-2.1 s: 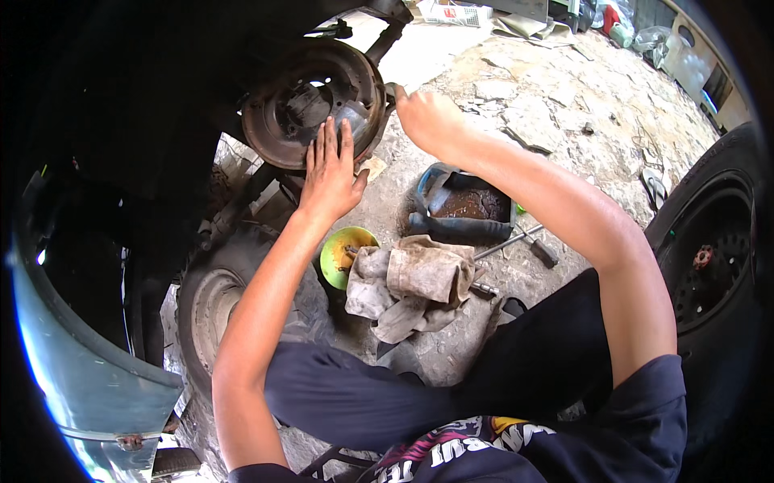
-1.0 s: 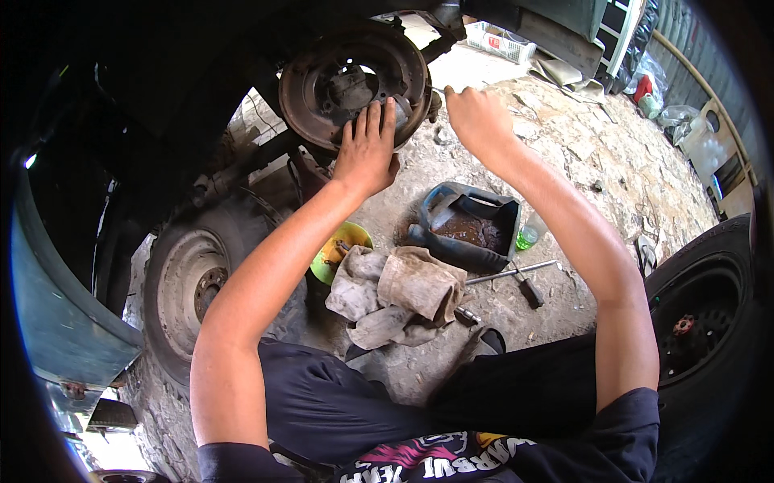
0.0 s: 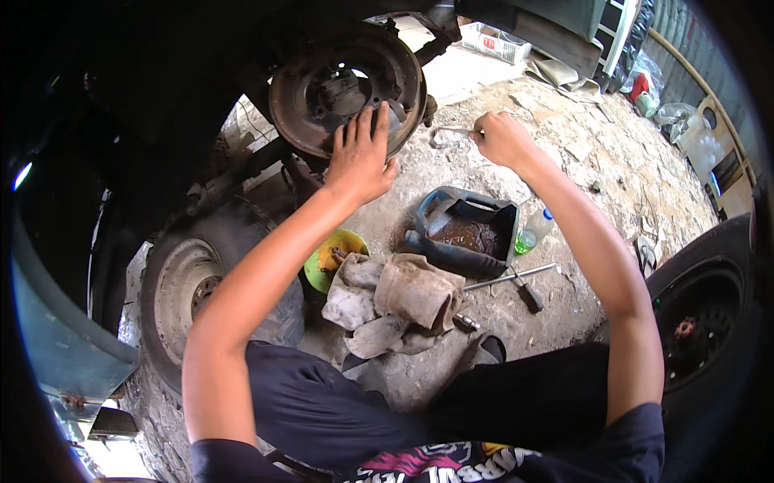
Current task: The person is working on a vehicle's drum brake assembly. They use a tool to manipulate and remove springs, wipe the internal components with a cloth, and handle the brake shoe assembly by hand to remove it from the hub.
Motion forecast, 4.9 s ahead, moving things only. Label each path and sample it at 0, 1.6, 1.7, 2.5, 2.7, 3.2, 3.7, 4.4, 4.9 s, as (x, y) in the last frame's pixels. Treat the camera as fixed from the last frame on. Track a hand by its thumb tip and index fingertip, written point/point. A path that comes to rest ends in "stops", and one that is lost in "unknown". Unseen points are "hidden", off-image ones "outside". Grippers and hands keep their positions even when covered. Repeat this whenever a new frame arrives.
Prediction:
rusty round brake backing plate with wheel cylinder: (346, 93) (344, 90) (348, 87) (337, 99) (339, 97) (343, 92) (345, 97) (365, 92) (356, 123)
flat metal file tool: (458, 130) (426, 65) (437, 68) (428, 82) (430, 84) (428, 68) (430, 111) (458, 79) (403, 40)
left hand: (390, 156)/(381, 104) (280, 107)/(264, 103) (272, 106)/(262, 107) (276, 118)/(271, 135) (277, 121)/(272, 134) (306, 133)/(263, 114) (273, 103)/(269, 121) (304, 103)/(303, 115) (306, 170)/(324, 179)
right hand: (482, 133)/(486, 135) (416, 66)/(408, 85) (419, 66)/(410, 83) (419, 89)/(407, 105) (420, 89)/(408, 106) (409, 79)/(419, 85) (421, 114)/(412, 122) (453, 88)/(436, 97) (398, 56)/(401, 64)

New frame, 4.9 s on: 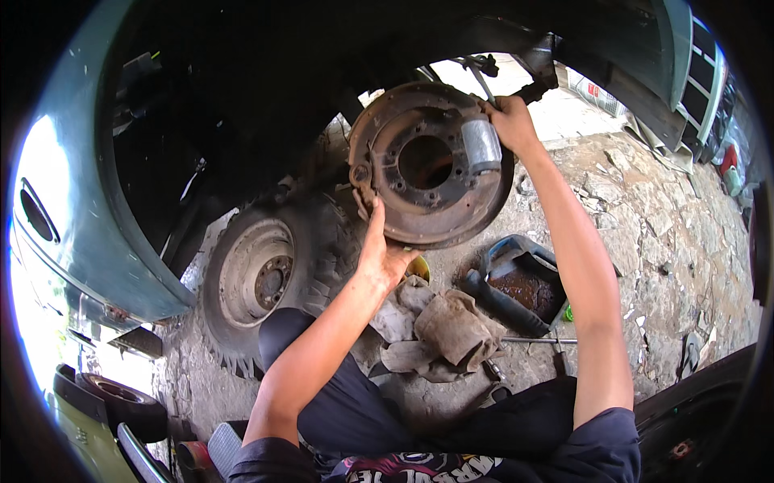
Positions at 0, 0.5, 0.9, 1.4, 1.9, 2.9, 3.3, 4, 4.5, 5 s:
rusty round brake backing plate with wheel cylinder: (429, 164) (430, 146) (428, 140) (441, 134) (446, 133) (415, 139) (422, 136) (423, 139) (426, 135) (431, 131)
flat metal file tool: (485, 88) (486, 77) (516, 105) (531, 123) (526, 114) (477, 78) (477, 70) (505, 66) (498, 130) (509, 103)
left hand: (375, 199)/(394, 207) (389, 173)/(409, 182) (380, 165)/(409, 167) (348, 163)/(386, 177) (380, 118)/(399, 128) (382, 171)/(393, 164) (402, 173)/(407, 179) (351, 144)/(343, 159) (365, 127)/(366, 142) (381, 136)/(389, 142)
right hand: (478, 104)/(482, 111) (480, 88)/(488, 91) (506, 111)/(495, 132) (518, 120)/(497, 131) (516, 109)/(502, 124) (468, 79)/(475, 95) (460, 74)/(467, 83) (488, 64)/(487, 81) (473, 133)/(504, 142) (488, 113)/(501, 115)

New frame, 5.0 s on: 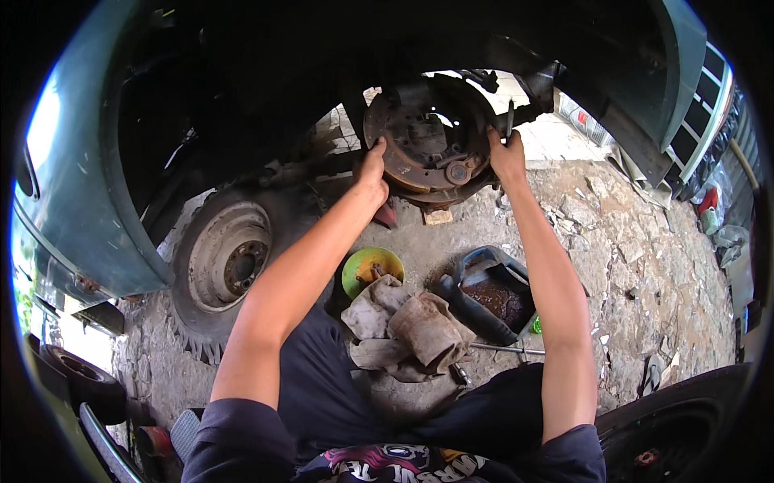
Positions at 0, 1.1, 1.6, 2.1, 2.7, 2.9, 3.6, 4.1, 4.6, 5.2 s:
flat metal file tool: (509, 121) (490, 98) (487, 87) (501, 99) (412, 214) (415, 208) (395, 189) (387, 186) (387, 188) (379, 175)
left hand: (381, 133)/(386, 140) (405, 182)/(398, 188) (423, 185)/(418, 201) (434, 194)/(428, 212) (387, 221)/(391, 226) (385, 279)/(381, 266) (343, 150)/(349, 149) (327, 167)/(329, 165) (296, 145)/(303, 146) (281, 138)/(288, 141)
right hand: (488, 127)/(499, 131) (466, 103)/(482, 106) (459, 94)/(479, 87) (501, 110)/(506, 111) (445, 251)/(426, 220) (443, 247)/(422, 210) (415, 223)/(402, 188) (409, 225)/(398, 190) (402, 232)/(400, 193) (389, 214)/(390, 176)

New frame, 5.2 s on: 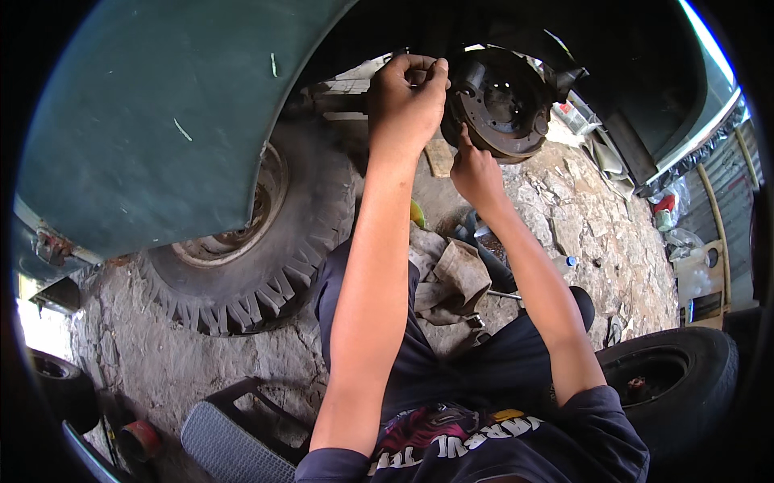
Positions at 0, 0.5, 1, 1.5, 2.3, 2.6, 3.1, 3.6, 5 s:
flat metal file tool: (458, 124) (453, 127) (448, 129) (448, 133) (451, 120) (460, 142) (467, 146) (478, 154) (487, 159)
left hand: (440, 64)/(434, 69) (482, 112)/(468, 114) (407, 95)/(400, 98) (418, 93)/(409, 96) (442, 108)/(428, 109) (431, 102)/(415, 103) (434, 106)/(417, 105) (438, 108)/(423, 107) (442, 107)/(425, 107)
right hand: (463, 161)/(467, 128) (456, 168)/(461, 137) (448, 168)/(456, 136) (448, 173)/(456, 142) (450, 158)/(460, 124) (462, 189)/(469, 152) (488, 199)/(482, 156) (501, 208)/(492, 164) (510, 189)/(499, 166)

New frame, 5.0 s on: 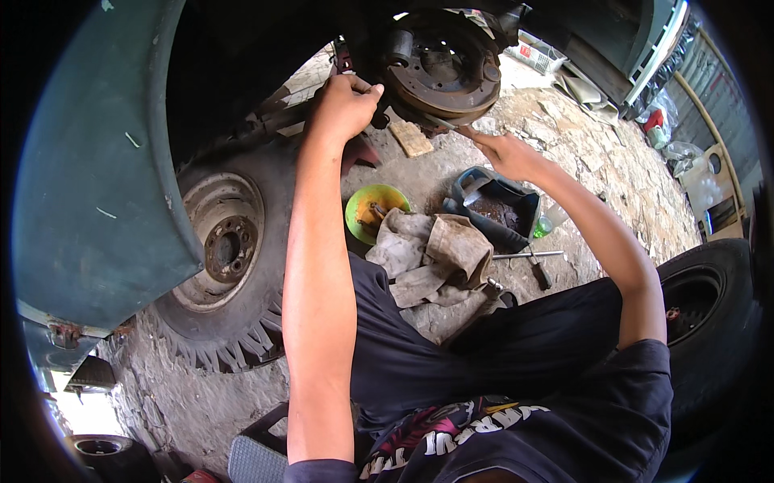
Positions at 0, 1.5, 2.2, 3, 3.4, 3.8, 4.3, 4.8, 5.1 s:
flat metal file tool: (444, 124) (411, 118) (397, 96) (433, 120) (439, 122) (459, 126) (465, 127) (455, 125) (448, 123)
left hand: (375, 88)/(360, 94) (364, 85)/(353, 94) (352, 86)/(346, 95) (370, 82)/(361, 91) (366, 85)/(359, 98) (365, 88)/(357, 98) (370, 96)/(362, 103) (371, 102)/(363, 110) (381, 100)/(375, 107)
right hand: (477, 148)/(459, 128) (435, 156)/(428, 122) (405, 130)/(405, 100) (450, 140)/(436, 117) (478, 150)/(457, 125) (504, 155)/(480, 130) (511, 148)/(484, 128) (500, 145)/(481, 134) (489, 144)/(466, 127)

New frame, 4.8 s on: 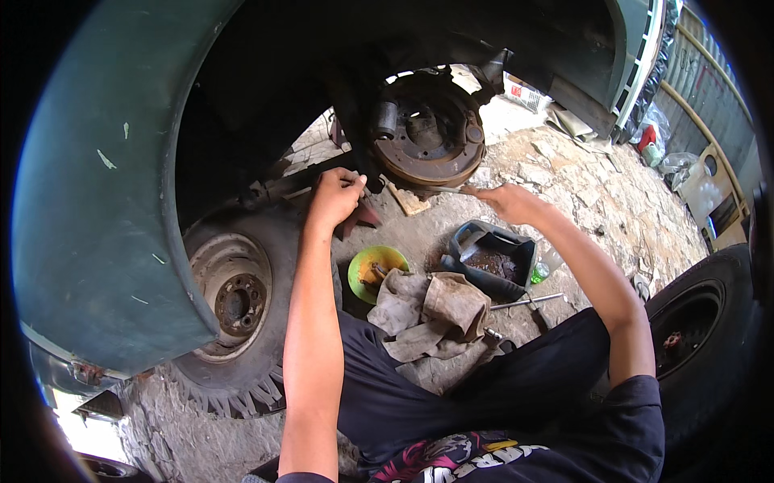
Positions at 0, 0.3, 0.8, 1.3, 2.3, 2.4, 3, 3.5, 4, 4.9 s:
flat metal file tool: (447, 190) (440, 189) (440, 194) (450, 192) (424, 192) (431, 194) (427, 197) (419, 192) (426, 196) (439, 197)
left hand: (365, 177)/(360, 182) (375, 173)/(371, 179) (390, 160)/(378, 176) (397, 158)/(377, 167) (391, 152)/(384, 163) (388, 154)/(379, 166) (390, 152)/(379, 166) (384, 149)/(379, 162) (387, 149)/(379, 161) (341, 155)/(371, 164)
right hand: (491, 205)/(473, 196) (480, 206)/(458, 191) (479, 209)/(460, 197) (480, 201)/(468, 190) (460, 220)/(436, 195) (470, 225)/(447, 199) (464, 236)/(444, 202) (455, 227)/(437, 198) (459, 235)/(443, 205) (467, 230)/(454, 200)

